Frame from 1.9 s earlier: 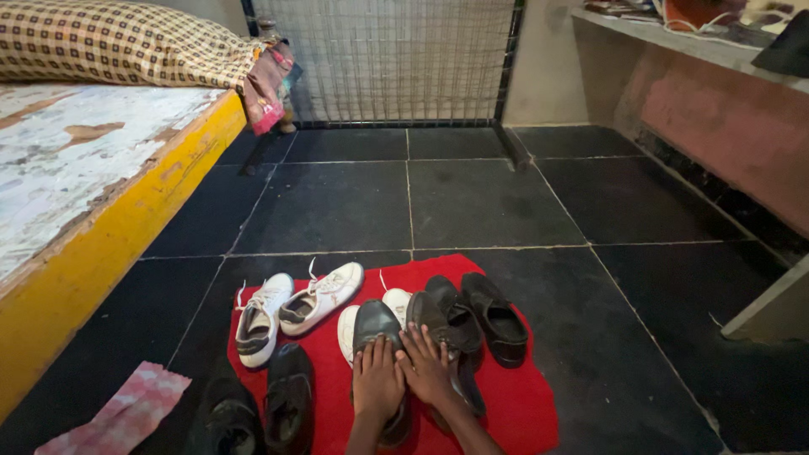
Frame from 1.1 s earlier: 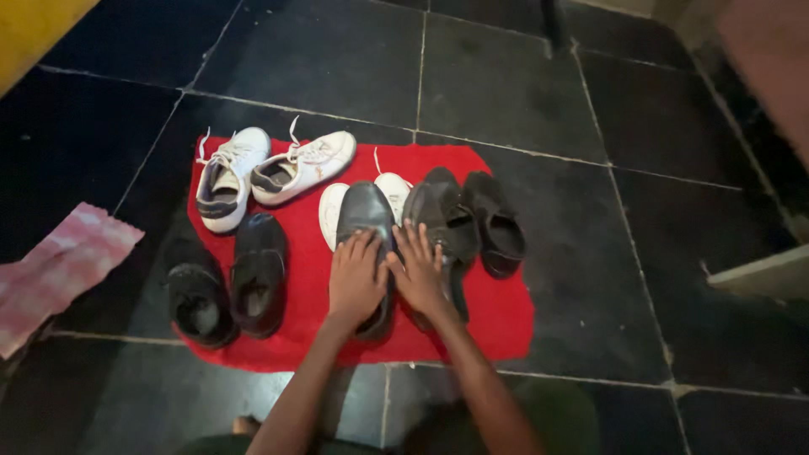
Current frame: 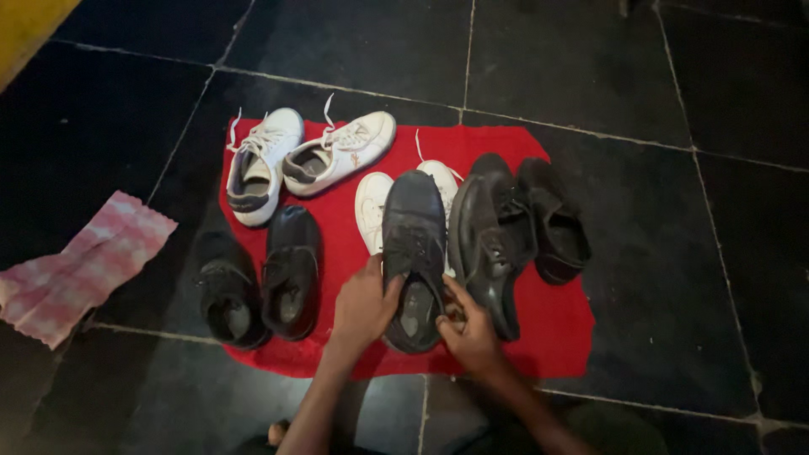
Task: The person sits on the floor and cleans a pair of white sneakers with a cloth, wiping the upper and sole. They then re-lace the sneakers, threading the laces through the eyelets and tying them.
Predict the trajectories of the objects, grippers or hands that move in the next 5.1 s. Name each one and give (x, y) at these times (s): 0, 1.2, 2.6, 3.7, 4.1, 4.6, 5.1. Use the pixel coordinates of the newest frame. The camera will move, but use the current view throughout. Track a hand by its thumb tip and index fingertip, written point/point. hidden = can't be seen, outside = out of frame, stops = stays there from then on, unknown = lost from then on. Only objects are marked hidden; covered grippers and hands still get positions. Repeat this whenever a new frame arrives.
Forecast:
black leather shoe: (413, 259) (418, 254) (393, 248) (426, 227) (604, 160) (654, 236) (623, 250)
black leather shoe: (487, 253) (502, 259) (455, 254) (478, 218) (666, 158) (715, 239) (674, 242)
plain white sneaker: (370, 215) (370, 215) (370, 215) (370, 215) (387, 239) (387, 233) (389, 228)
left hand: (402, 276)/(383, 260) (419, 282)/(388, 239) (391, 276)/(381, 246) (382, 248)/(379, 228) (418, 291)/(413, 278) (416, 305)/(436, 271) (428, 303)/(450, 265)
right hand: (441, 319)/(444, 277) (507, 295)/(518, 278) (383, 318)/(387, 291) (464, 248)/(481, 249) (643, 200)/(667, 211) (685, 256)/(701, 270) (655, 262)/(672, 270)

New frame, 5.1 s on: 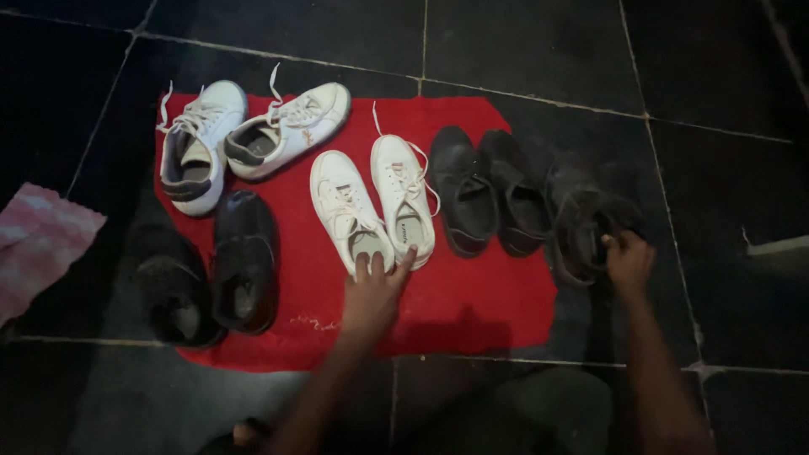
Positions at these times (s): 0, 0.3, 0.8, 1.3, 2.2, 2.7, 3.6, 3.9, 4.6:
black leather shoe: (578, 221) (567, 226) stops
black leather shoe: (623, 212) (609, 210) (608, 235) stops
plain white sneaker: (349, 211) (339, 211) (332, 217) (345, 220) (337, 221) (334, 222) (332, 229) stops
left hand: (393, 285)/(414, 246) (393, 282)/(403, 252) (353, 247)/(350, 241) (355, 259)/(352, 259) (348, 262)/(362, 224) (355, 256)/(350, 219) (339, 224)/(339, 220) (291, 223)/(282, 187) (306, 232)/(302, 218)
right hand: (606, 232)/(620, 239) (616, 213)/(627, 213) (364, 219)/(364, 208) (446, 194)/(438, 197) (372, 226)/(366, 213) (383, 214)/(386, 204) (371, 246)/(372, 225) (368, 244)/(359, 229) (392, 158)/(387, 122)

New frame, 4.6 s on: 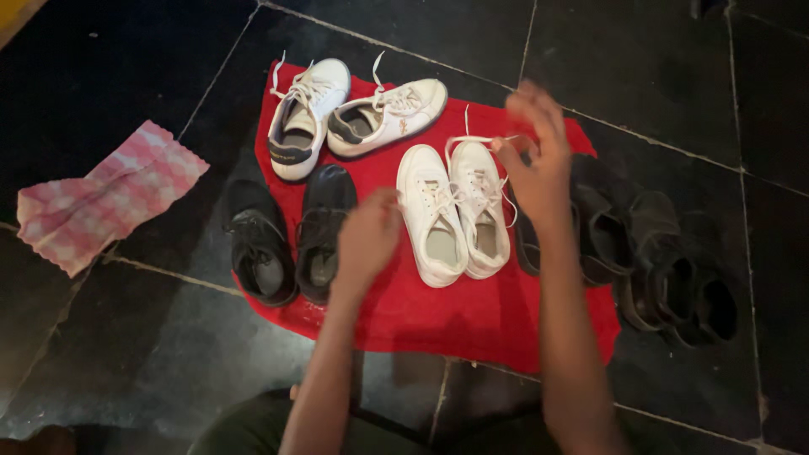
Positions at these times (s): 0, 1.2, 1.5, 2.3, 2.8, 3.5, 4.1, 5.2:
plain white sneaker: (431, 214) (427, 214) (429, 211) (427, 209) (426, 210) (413, 197) (420, 201) (420, 201)
left hand: (396, 209)/(394, 195) (435, 210)/(420, 188) (353, 171)/(331, 158) (400, 189)/(381, 168) (447, 266)/(457, 250) (413, 251)/(412, 236) (476, 227)/(473, 224) (481, 225)/(485, 201)
right hand: (504, 153)/(512, 117) (451, 219)/(462, 218) (517, 188)/(532, 170) (624, 153)/(692, 135) (493, 213)/(496, 191) (467, 278)/(469, 260) (487, 229)/(486, 221) (486, 233)/(491, 224)

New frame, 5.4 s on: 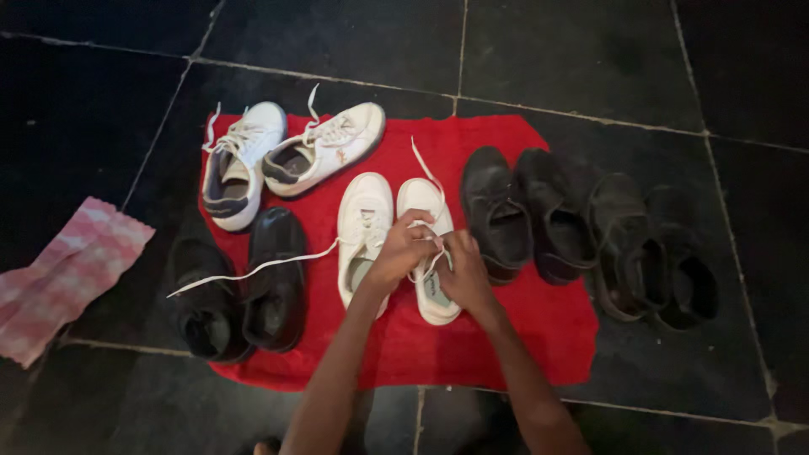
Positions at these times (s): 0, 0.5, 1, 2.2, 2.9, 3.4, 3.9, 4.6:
left hand: (438, 241)/(432, 217) (436, 257)/(436, 245) (400, 217)/(393, 202) (425, 241)/(423, 233) (420, 253)/(420, 247) (430, 263)/(427, 258) (426, 260)/(426, 255) (413, 251)/(405, 247)
right hand: (442, 256)/(441, 242) (447, 247)/(442, 245) (440, 244)/(436, 236) (437, 240)/(435, 233) (430, 253)/(431, 246) (443, 252)/(440, 254) (435, 252)/(434, 246) (427, 254)/(426, 243)

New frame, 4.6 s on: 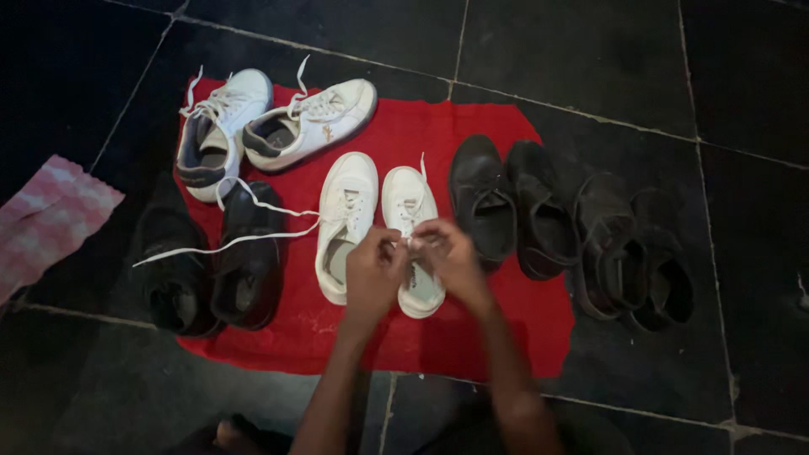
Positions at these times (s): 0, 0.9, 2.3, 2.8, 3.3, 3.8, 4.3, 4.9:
pink checkered cloth: (46, 221) (46, 221) (46, 221) (46, 221) (46, 221) (46, 221) (46, 221) (9, 189)
left hand: (404, 240)/(396, 236) (408, 243)/(407, 238) (431, 255)/(423, 240) (382, 231)/(388, 239) (235, 209)/(247, 219) (251, 212)/(199, 200) (107, 211)/(83, 189) (92, 214)/(84, 206)
right hand: (419, 244)/(419, 232) (428, 244)/(439, 251) (458, 238)/(476, 217) (418, 249)/(433, 218) (528, 201)/(520, 201) (565, 192)/(648, 200) (506, 197)/(544, 179) (488, 200)/(513, 180)

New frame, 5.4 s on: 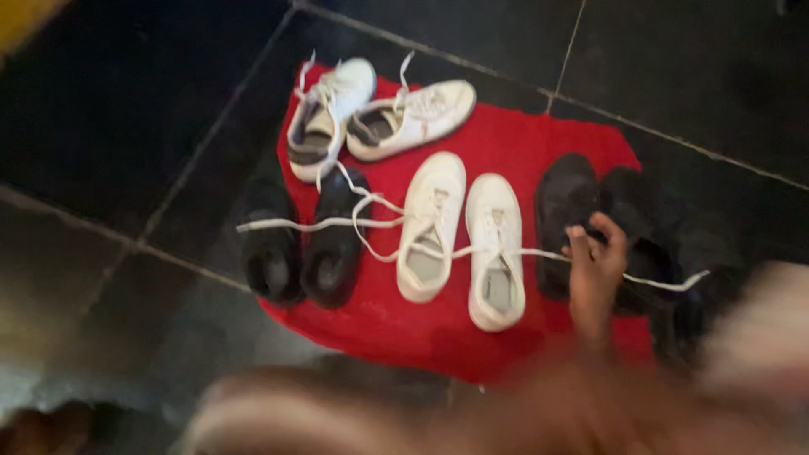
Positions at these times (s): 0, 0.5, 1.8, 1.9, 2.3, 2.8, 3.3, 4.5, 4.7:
pink checkered cloth: (765, 335) (600, 431) (523, 216) (525, 252) (483, 186) (504, 224) (493, 181) (484, 186) (486, 217)
left hand: (526, 313)/(545, 290) (405, 244)/(406, 235) (519, 316)/(515, 279) (513, 313)/(509, 276) (506, 308)/(509, 280) (503, 313)/(517, 285) (499, 303)/(510, 273) (492, 289)/(476, 251) (491, 289)/(474, 252)
right hand: (576, 232)/(595, 219) (567, 249)/(579, 231) (521, 237)/(509, 211) (519, 243)/(518, 226) (487, 199)/(479, 178) (479, 238)/(474, 227) (508, 204)/(492, 177) (500, 206)/(480, 179) (510, 244)/(484, 214)

